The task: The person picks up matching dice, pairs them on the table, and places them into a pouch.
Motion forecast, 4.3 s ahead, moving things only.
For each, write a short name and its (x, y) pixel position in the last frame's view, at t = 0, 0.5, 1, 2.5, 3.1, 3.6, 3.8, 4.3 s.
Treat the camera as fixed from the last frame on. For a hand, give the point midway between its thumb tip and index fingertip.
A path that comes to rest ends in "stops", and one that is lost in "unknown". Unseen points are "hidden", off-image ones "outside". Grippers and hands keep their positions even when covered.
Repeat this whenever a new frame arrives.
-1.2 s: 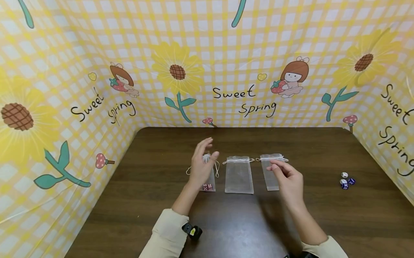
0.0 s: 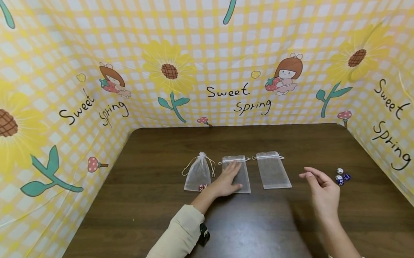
blue die: (340, 181) (340, 182) (340, 182) (280, 180) (255, 201) (254, 207) stops
right hand: (297, 169) (326, 169) (338, 178) (274, 179) (249, 200) (247, 206) (248, 199) (290, 166)

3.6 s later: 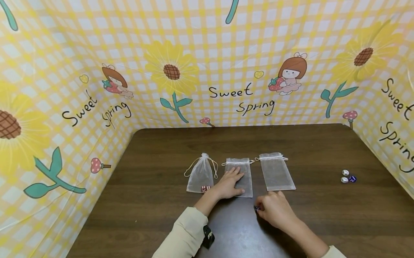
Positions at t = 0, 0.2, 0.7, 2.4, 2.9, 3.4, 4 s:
blue die: (353, 179) (353, 179) (353, 179) (353, 180) (353, 175) (344, 169) (314, 172)
right hand: (250, 208) (251, 201) (294, 168) (346, 179) (343, 173) (334, 168) (305, 171)

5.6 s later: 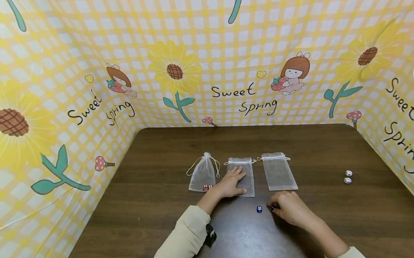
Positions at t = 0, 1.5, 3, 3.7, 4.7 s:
sheer white drawstring pouch: hidden (241, 177) (256, 193) (256, 192) (258, 186)
right hand: (263, 207) (265, 197) (261, 183) (260, 182) (263, 178)

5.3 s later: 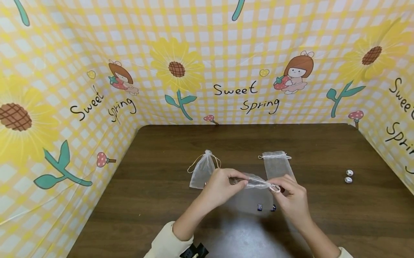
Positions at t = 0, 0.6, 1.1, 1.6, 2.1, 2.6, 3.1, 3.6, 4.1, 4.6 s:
sheer white drawstring pouch: (255, 192) (243, 186) (240, 183) (240, 183) (242, 186) (245, 190) (248, 191) (246, 185) (242, 184) (242, 183)
blue die: (274, 208) (274, 208) (274, 208) (273, 206) (281, 183) (277, 166) (262, 168) (250, 181) (239, 194) (239, 194)
left hand: (241, 180) (233, 169) (231, 167) (232, 167) (234, 170) (237, 174) (240, 175) (240, 174) (235, 170) (234, 170)
right hand: (260, 184) (262, 185) (264, 203) (265, 205) (273, 183) (270, 166) (254, 169) (252, 170) (264, 173) (259, 186)

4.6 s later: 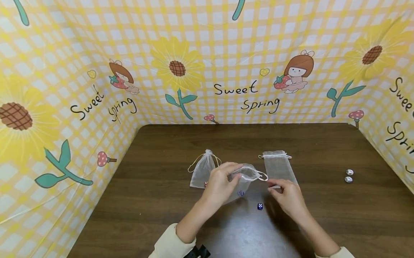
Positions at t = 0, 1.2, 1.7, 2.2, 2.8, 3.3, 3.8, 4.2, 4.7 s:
blue die: (260, 206) (263, 199) (272, 184) (275, 173) (265, 172) (260, 174) (249, 196) (245, 192) (247, 193)
blue die: (241, 193) (241, 195) (241, 196) (243, 197) (245, 199) (246, 200) (245, 199) (241, 194) (243, 196)
left hand: (235, 169) (235, 170) (237, 171) (238, 172) stops
right hand: (260, 185) (255, 199) (265, 183) (267, 174) (258, 173) (252, 174) (259, 170) (268, 170) (260, 181)

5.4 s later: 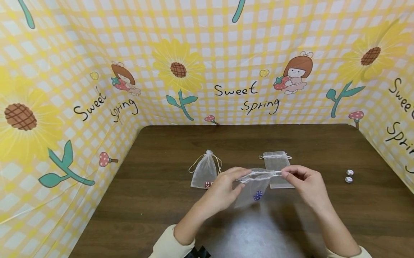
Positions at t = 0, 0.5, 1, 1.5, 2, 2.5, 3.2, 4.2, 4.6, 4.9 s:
sheer white drawstring pouch: (254, 187) (253, 184) (254, 182) (257, 177) (261, 177) (265, 179) (269, 178) (261, 176) (257, 174) (248, 175)
blue die: (259, 193) (259, 196) (261, 192) (262, 186) (268, 186) (273, 188) (278, 187) (265, 183) (262, 183) (252, 183)
blue die: (256, 197) (254, 199) (257, 194) (258, 187) (264, 188) (270, 191) (275, 190) (257, 182) (253, 182) (245, 183)
left hand: (241, 177) (235, 172) (233, 172) (231, 171) (230, 172) (232, 173) (231, 172) (226, 169) (221, 167) (214, 172)
right hand: (274, 172) (278, 170) (281, 169) (284, 166) (290, 163) (295, 161) (308, 158) (312, 156) (304, 154) (291, 155)

